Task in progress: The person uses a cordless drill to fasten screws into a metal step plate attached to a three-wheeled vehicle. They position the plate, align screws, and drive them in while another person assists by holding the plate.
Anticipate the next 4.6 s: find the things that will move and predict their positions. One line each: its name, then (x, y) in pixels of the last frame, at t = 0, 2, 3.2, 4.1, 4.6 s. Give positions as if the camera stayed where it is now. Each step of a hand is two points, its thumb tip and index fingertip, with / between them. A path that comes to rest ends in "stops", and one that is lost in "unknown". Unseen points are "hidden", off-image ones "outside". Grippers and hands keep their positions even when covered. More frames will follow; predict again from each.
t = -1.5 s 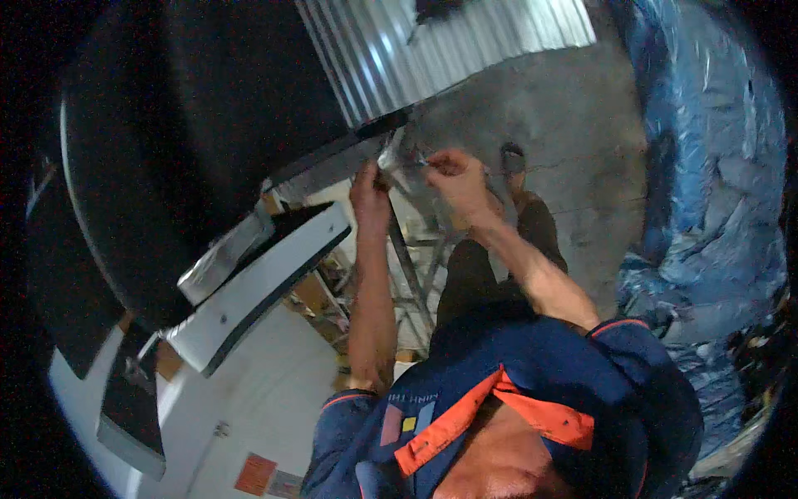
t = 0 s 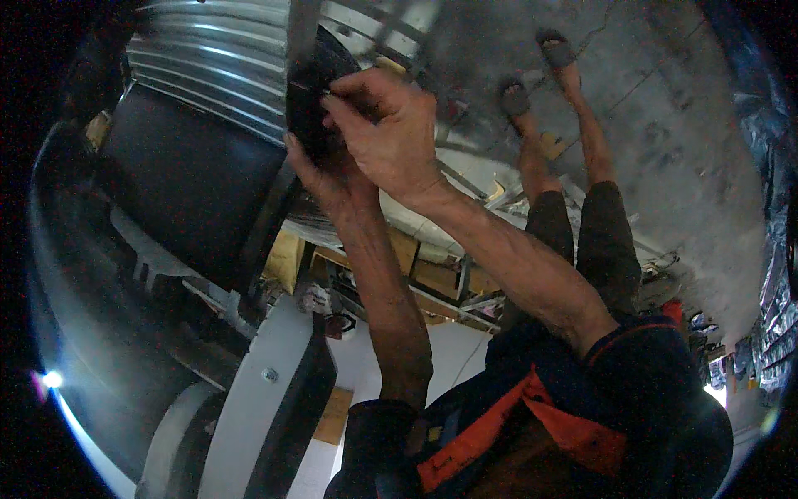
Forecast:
small metal screw: (327, 92) (355, 77) hidden (406, 38) (398, 39)
left hand: (289, 132)/(312, 106) (305, 137)/(340, 99) (326, 124)/(354, 93) (396, 55)/(405, 37) (394, 49)/(402, 39)
right hand: (330, 105)/(335, 95) (358, 90)/(363, 78) (368, 65)/(379, 58) unknown

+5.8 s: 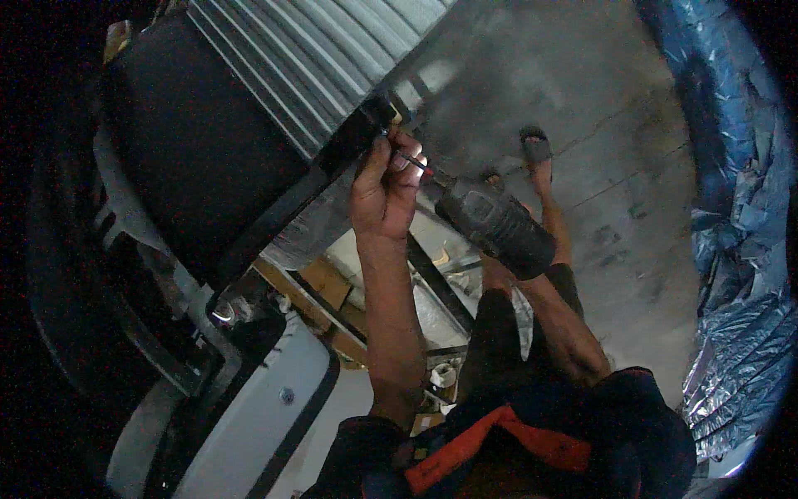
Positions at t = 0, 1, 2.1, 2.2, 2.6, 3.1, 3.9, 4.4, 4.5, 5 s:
dark cordless drill: (491, 225) (463, 224) (455, 258) (450, 260) (429, 265) (421, 263) (410, 251) (411, 250) (412, 250) (408, 256)
small metal screw: hidden hidden (367, 198) (365, 201) (350, 197) (355, 195) (332, 170) (332, 170) (331, 170) hidden
left hand: (375, 140)/(389, 130) (371, 140)/(386, 125) (347, 198)/(355, 185) (344, 200)/(352, 187) (333, 197)/(340, 180) (334, 196)/(345, 181) (316, 181)/(333, 166) (328, 186)/(340, 170) (330, 188)/(341, 171) (324, 194)/(338, 176)
right hand: (480, 239)/(487, 203) (442, 241)/(450, 203) (439, 255)/(436, 226) (437, 256)/(432, 228) (427, 242)/(419, 222) (419, 243)/(414, 222) (404, 236)/(401, 210) (399, 229)/(403, 209) (400, 231)/(403, 211) (400, 239)/(398, 216)

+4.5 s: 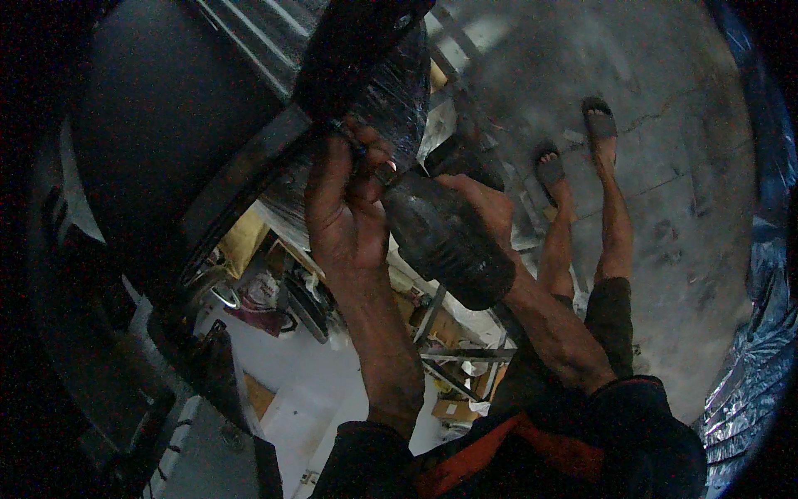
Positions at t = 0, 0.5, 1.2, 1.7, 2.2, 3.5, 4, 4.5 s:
dark cordless drill: (446, 235) (441, 243) (454, 270) (439, 312) (424, 340) (335, 324) (319, 324) (317, 329)
small metal screw: hidden hidden (336, 206) (312, 250) (288, 287) hidden hidden hidden
left hand: (330, 147)/(348, 126) (322, 156)/(344, 133) (316, 219)/(318, 200) (282, 251)/(307, 241) (263, 286)/(288, 276) (227, 289)/(245, 286) (234, 287)/(246, 274) (222, 300)/(231, 285)
right hand: (431, 210)/(437, 183) (431, 220)/(428, 188) (444, 243)/(434, 214) (440, 277)/(416, 255) (426, 302)/(399, 280) (346, 321)/(329, 302) (335, 327)/(321, 310) (332, 327)/(317, 310)

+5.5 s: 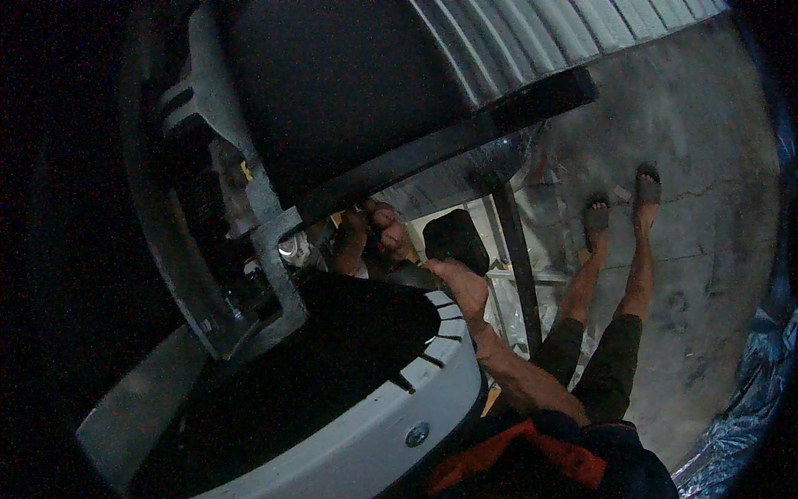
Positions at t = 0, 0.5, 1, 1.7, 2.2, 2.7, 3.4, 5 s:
dark cordless drill: (418, 277) (423, 289) (425, 289) (416, 293) (419, 300) (408, 302) (404, 288) (545, 193)
left hand: (340, 218)/(362, 208) (336, 233)/(351, 211) (369, 248)/(335, 207) (288, 225)/(329, 205) (286, 224)/(314, 205) (294, 226)/(299, 207) (300, 226)/(314, 204) (524, 128)/(519, 120)
right hand: (422, 286)/(425, 263) (415, 285)/(417, 268) (418, 285)/(424, 262) (416, 292)/(418, 274) (413, 299)/(413, 275) (398, 300)/(404, 280) (576, 249)/(587, 232) (505, 197)/(507, 183)

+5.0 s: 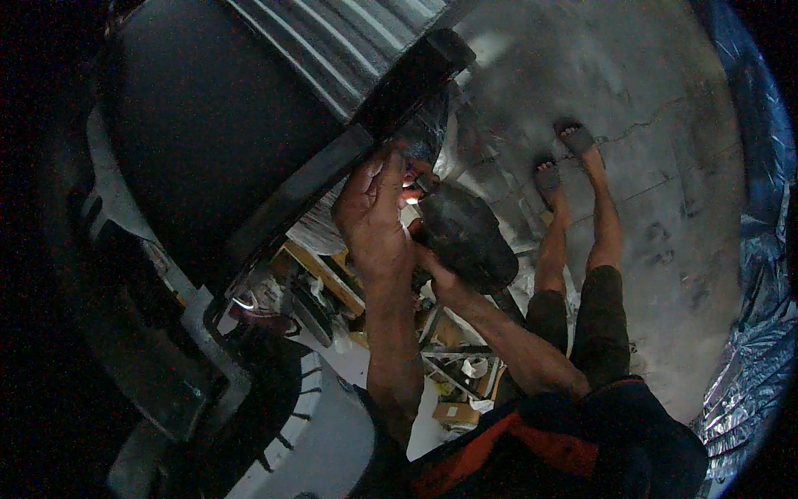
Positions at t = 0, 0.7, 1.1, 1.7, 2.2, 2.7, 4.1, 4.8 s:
dark cordless drill: (464, 235) (422, 278) (428, 264) (480, 261) (492, 259) (517, 262) hidden hidden
left hand: (395, 165)/(389, 149) (333, 223)/(337, 213) (337, 212)/(342, 203) (386, 180)/(387, 149) (403, 172)/(402, 156) (462, 177)/(459, 164) (748, 162)/(712, 111) unknown
right hand: (407, 259)/(406, 235) (375, 294)/(376, 274) (376, 285)/(376, 268) (411, 283)/(403, 257) (433, 270)/(429, 243) (455, 267)/(455, 239) (778, 299)/(780, 283) unknown

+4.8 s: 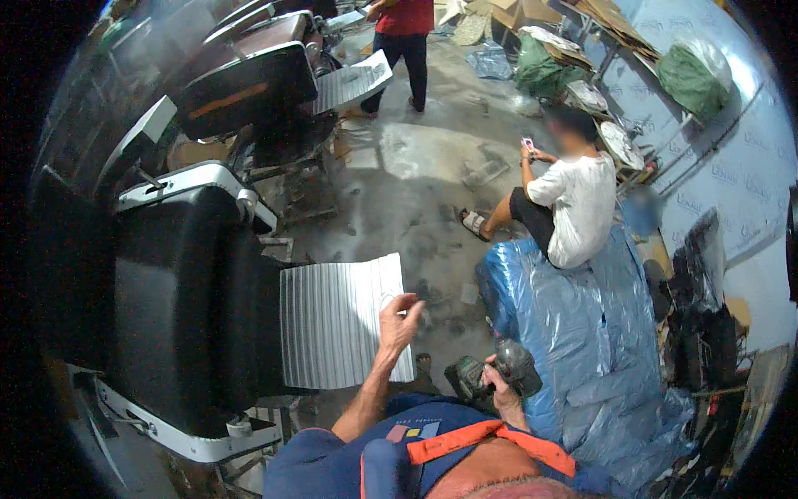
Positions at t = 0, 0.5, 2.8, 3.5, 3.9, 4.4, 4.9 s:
dark cordless drill: (509, 369) (464, 223) (490, 40) (462, 74) (461, 72) hidden hidden
left hand: (419, 306)/(411, 299) (418, 191)/(438, 194) outside (470, 45)/(473, 49) (478, 50)/(481, 55) (435, 33)/(432, 37) (351, 18)/(343, 20)
right hand: (486, 368)/(488, 361) (458, 240)/(454, 213) (493, 37)/(499, 40) (462, 72)/(468, 76) (465, 73)/(467, 76) (439, 33)/(437, 36) (387, 1)/(385, 4)

